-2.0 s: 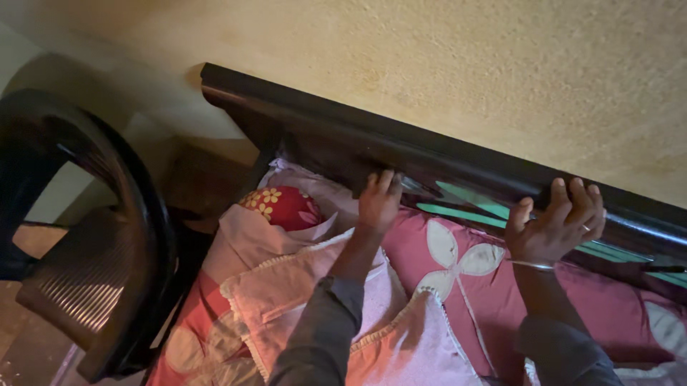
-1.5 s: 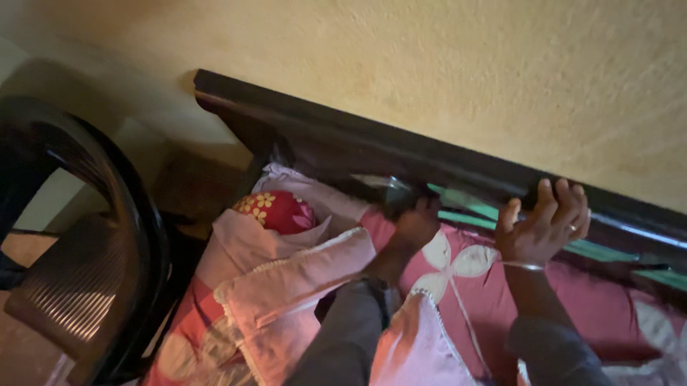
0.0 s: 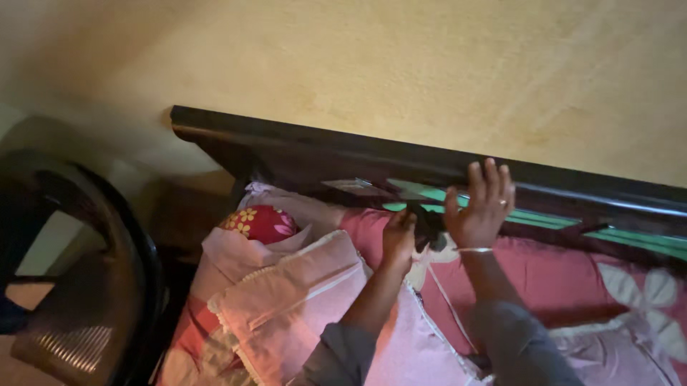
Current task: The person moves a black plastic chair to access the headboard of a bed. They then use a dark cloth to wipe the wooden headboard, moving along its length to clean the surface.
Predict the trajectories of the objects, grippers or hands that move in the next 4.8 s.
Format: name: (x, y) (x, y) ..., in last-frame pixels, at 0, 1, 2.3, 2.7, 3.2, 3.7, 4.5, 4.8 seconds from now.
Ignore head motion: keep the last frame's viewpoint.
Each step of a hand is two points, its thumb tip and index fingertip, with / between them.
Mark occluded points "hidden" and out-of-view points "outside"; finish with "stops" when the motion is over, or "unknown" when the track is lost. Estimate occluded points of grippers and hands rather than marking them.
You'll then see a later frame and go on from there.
dark cloth: (427, 227) (492, 219) (468, 225) (535, 230) (421, 220) (532, 240) (550, 241) (528, 235)
left hand: (414, 217)/(417, 214) (456, 202)/(493, 195) (446, 205)/(480, 201) (446, 205)/(478, 201) (442, 208)/(484, 201) stops
right hand: (450, 192)/(468, 173) (511, 209)/(528, 207) (469, 216)/(485, 218) (555, 224)/(576, 225) (434, 207)/(451, 202) (559, 236)/(570, 230) (561, 238)/(563, 234) (518, 231)/(550, 228)

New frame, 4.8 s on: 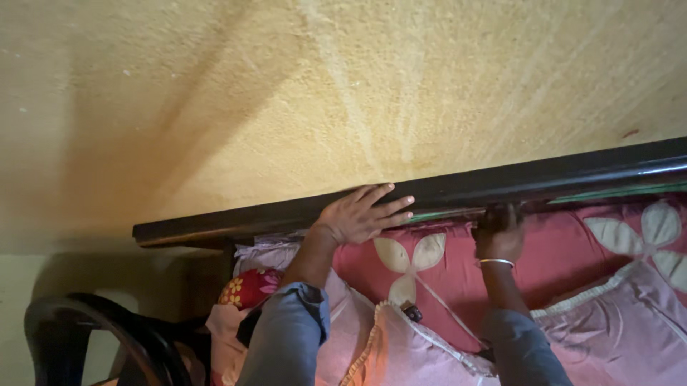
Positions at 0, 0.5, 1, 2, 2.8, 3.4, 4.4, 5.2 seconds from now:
dark cloth: (495, 218) (525, 218) (512, 234) (531, 212) (532, 216) (520, 221) (516, 216) (504, 223)
right hand: (485, 217)/(513, 205) (512, 224)/(528, 206) (522, 231)/(536, 219) (521, 210)/(531, 201) (526, 206)/(530, 208) (510, 214)/(515, 198) (514, 208)/(522, 195) (495, 215)/(520, 204)

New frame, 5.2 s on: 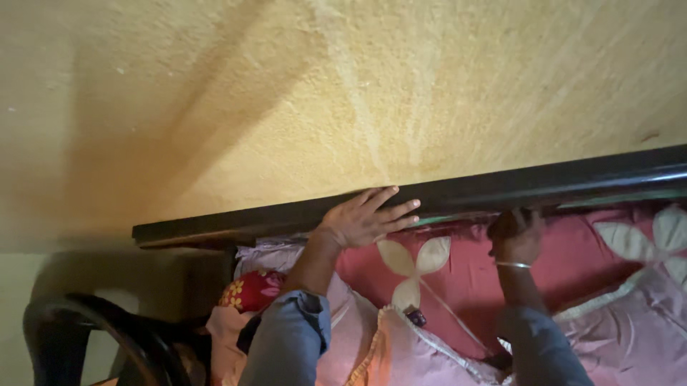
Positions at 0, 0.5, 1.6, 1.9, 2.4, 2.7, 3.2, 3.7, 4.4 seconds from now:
dark cloth: (509, 224) (515, 225) (417, 243) (406, 243) (358, 262) (359, 258) (362, 252) (426, 230) (427, 233)
left hand: (388, 232)/(418, 216) (393, 230)/(419, 215) (400, 238)/(426, 217) (392, 234)/(425, 218) (393, 238)/(427, 220) (397, 233)/(433, 221) (387, 220)/(406, 198) (382, 215)/(400, 194) (380, 221)/(399, 196)
right hand: (500, 215)/(526, 205) (542, 208)/(544, 203) (429, 224)/(428, 223) (421, 223)/(423, 223) (381, 225)/(376, 221) (369, 225)/(365, 222) (385, 226)/(384, 222) (437, 220)/(442, 216) (422, 226)/(427, 226)

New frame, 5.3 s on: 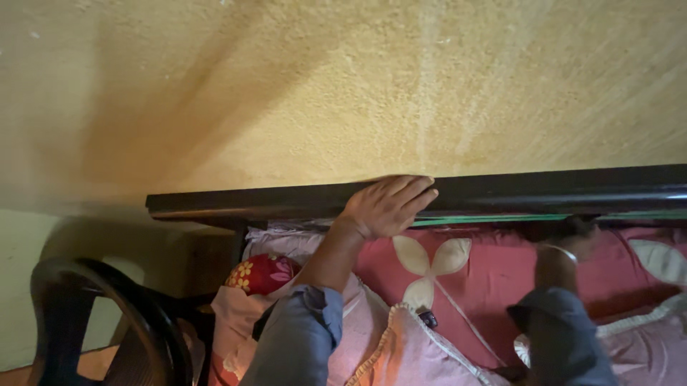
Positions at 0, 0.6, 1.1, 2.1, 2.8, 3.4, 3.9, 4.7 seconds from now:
dark cloth: (558, 228) (424, 232) (572, 220) (605, 201) outside outside outside outside
left hand: (415, 210)/(434, 189) (415, 210)/(438, 188) (412, 206)/(427, 184) (503, 228)/(531, 195) (506, 233)/(537, 201) (513, 232)/(544, 202) (508, 230)/(533, 200) (514, 236)/(539, 207)
right hand: (602, 216)/(587, 193) (466, 222)/(440, 202) (583, 209)/(592, 194) (556, 209)/(562, 188) outside outside outside outside

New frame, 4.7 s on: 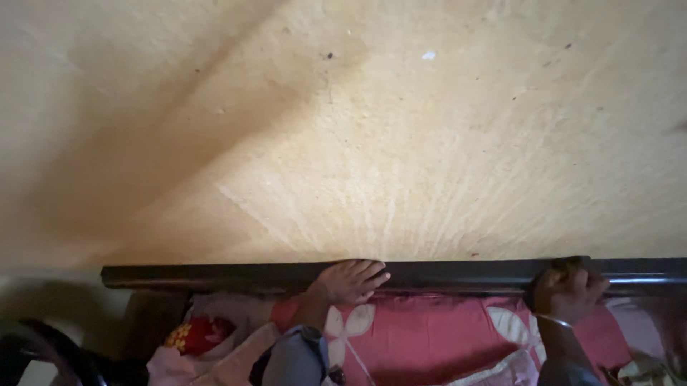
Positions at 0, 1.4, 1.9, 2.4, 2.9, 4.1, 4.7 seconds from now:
dark cloth: (560, 269) (450, 266) (396, 272) (397, 267) (500, 281) (556, 274) (445, 270)
left hand: (372, 294)/(386, 274) (355, 291)/(373, 270) (358, 291)/(375, 267) (370, 293)/(383, 269) (370, 289)/(383, 272) stops
right hand: (568, 274)/(570, 272) (443, 265)/(446, 261) (401, 264)/(403, 260) (395, 270)/(398, 262) (501, 276)/(509, 264) (564, 269)/(573, 262) (446, 271)/(450, 259)

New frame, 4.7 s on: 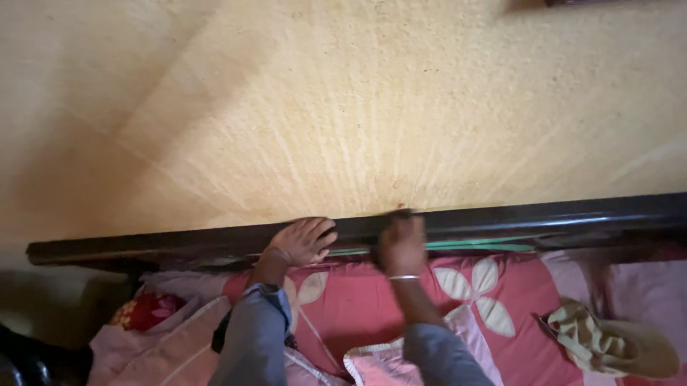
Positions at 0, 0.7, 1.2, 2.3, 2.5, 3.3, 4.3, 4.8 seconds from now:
dark cloth: (391, 228) (491, 218) (391, 233) (464, 229) (554, 224) (479, 233) (511, 225) (453, 226)
left hand: (324, 251)/(334, 233) (351, 249)/(370, 224) (350, 251)/(372, 226) (352, 248)/(372, 225) (353, 250)/(372, 226) stops
right hand: (392, 229)/(395, 218) (490, 217)/(494, 207) (398, 240)/(400, 220) (470, 232)/(469, 214) (551, 232)/(552, 219) (492, 232)/(488, 212) (509, 235)/(525, 224) (428, 234)/(453, 226)

